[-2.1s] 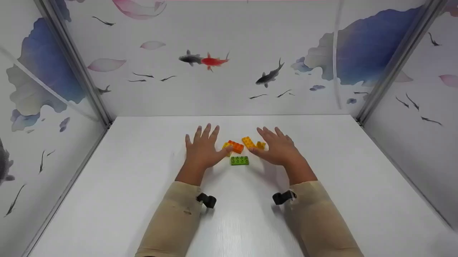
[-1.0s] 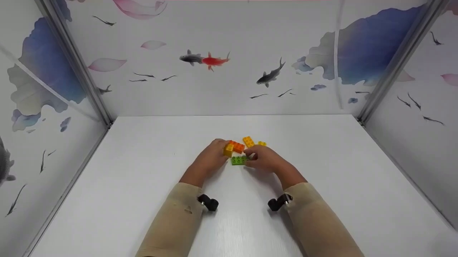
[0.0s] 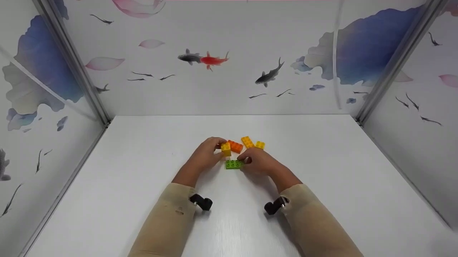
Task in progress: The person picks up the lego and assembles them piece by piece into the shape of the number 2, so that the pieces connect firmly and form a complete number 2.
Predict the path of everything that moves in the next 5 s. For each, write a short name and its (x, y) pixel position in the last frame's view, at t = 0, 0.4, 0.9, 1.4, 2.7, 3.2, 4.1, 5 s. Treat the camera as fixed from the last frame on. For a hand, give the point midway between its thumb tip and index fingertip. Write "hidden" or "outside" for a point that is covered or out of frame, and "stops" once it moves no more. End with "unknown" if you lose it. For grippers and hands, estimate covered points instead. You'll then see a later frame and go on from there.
green flat lego plate: (234, 164) (227, 167) stops
yellow square lego brick: (225, 149) (223, 154) (219, 161) (219, 163) stops
left hand: (229, 150) (227, 153) (223, 160) (223, 163) stops
right hand: (242, 165) (237, 168) (234, 168) (233, 169) (226, 161) (227, 162) (227, 163) (239, 150)

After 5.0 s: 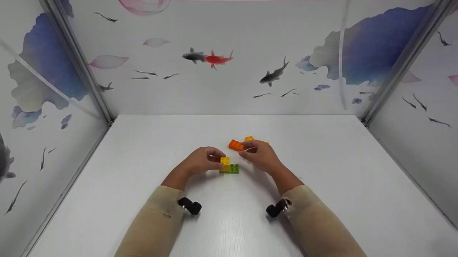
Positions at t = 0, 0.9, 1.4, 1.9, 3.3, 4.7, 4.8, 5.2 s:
orange rectangular lego brick: (236, 146) (237, 145) (236, 145) (241, 143) (231, 157) stops
right hand: (243, 150) (243, 148) (243, 148) (248, 145) (239, 158) unknown

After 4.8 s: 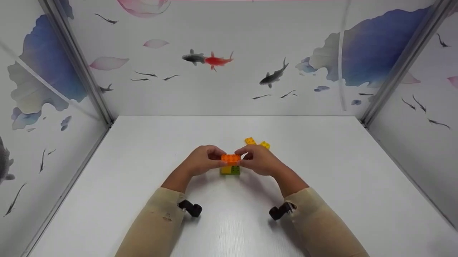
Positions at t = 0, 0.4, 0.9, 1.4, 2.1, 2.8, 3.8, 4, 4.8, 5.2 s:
yellow square lego brick: (266, 146) (266, 146) (266, 146) (266, 146) (266, 146) (266, 146) (264, 149) (263, 147) (254, 142) (246, 146)
right hand: (239, 160) (239, 160) (238, 160) (240, 161) (251, 146) (270, 142) (269, 147) (268, 145) (258, 141) (250, 144)

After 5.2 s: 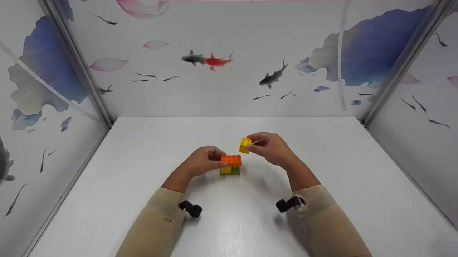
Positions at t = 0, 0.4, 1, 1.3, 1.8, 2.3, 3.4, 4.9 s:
yellow square lego brick: (245, 146) (239, 150) (237, 153) stops
right hand: (250, 144) (244, 148) (241, 151) (241, 152) (241, 153) (240, 152) (240, 152) (256, 147)

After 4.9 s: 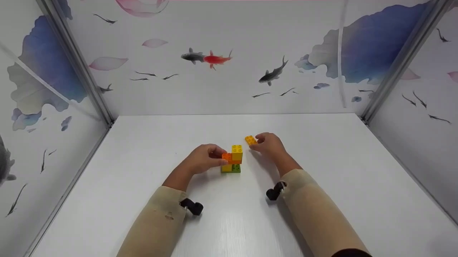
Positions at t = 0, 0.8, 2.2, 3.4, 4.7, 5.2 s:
yellow-orange flat lego plate: (251, 141) (250, 141) (243, 134) (231, 146) stops
right hand: (256, 144) (257, 145) (251, 138) (240, 147) stops

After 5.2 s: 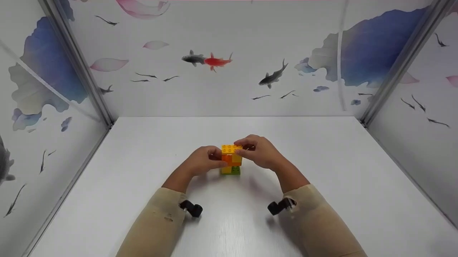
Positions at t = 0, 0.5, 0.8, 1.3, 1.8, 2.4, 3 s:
yellow square lego brick: (226, 170) (226, 170) (226, 169) (226, 168) (227, 166) (226, 161) (227, 159)
orange rectangular lego brick: (231, 162) (231, 162) (231, 162) (230, 160) (231, 157) (231, 153) (232, 153)
yellow square lego brick: (237, 158) (237, 158) (237, 157) (236, 153) (237, 149) (236, 144) (235, 146)
yellow-orange flat lego plate: (232, 149) (232, 149) (232, 149) (231, 145) (232, 141) (231, 137) (230, 142)
left hand: (230, 161) (229, 161) (229, 161) (230, 158) (230, 155) stops

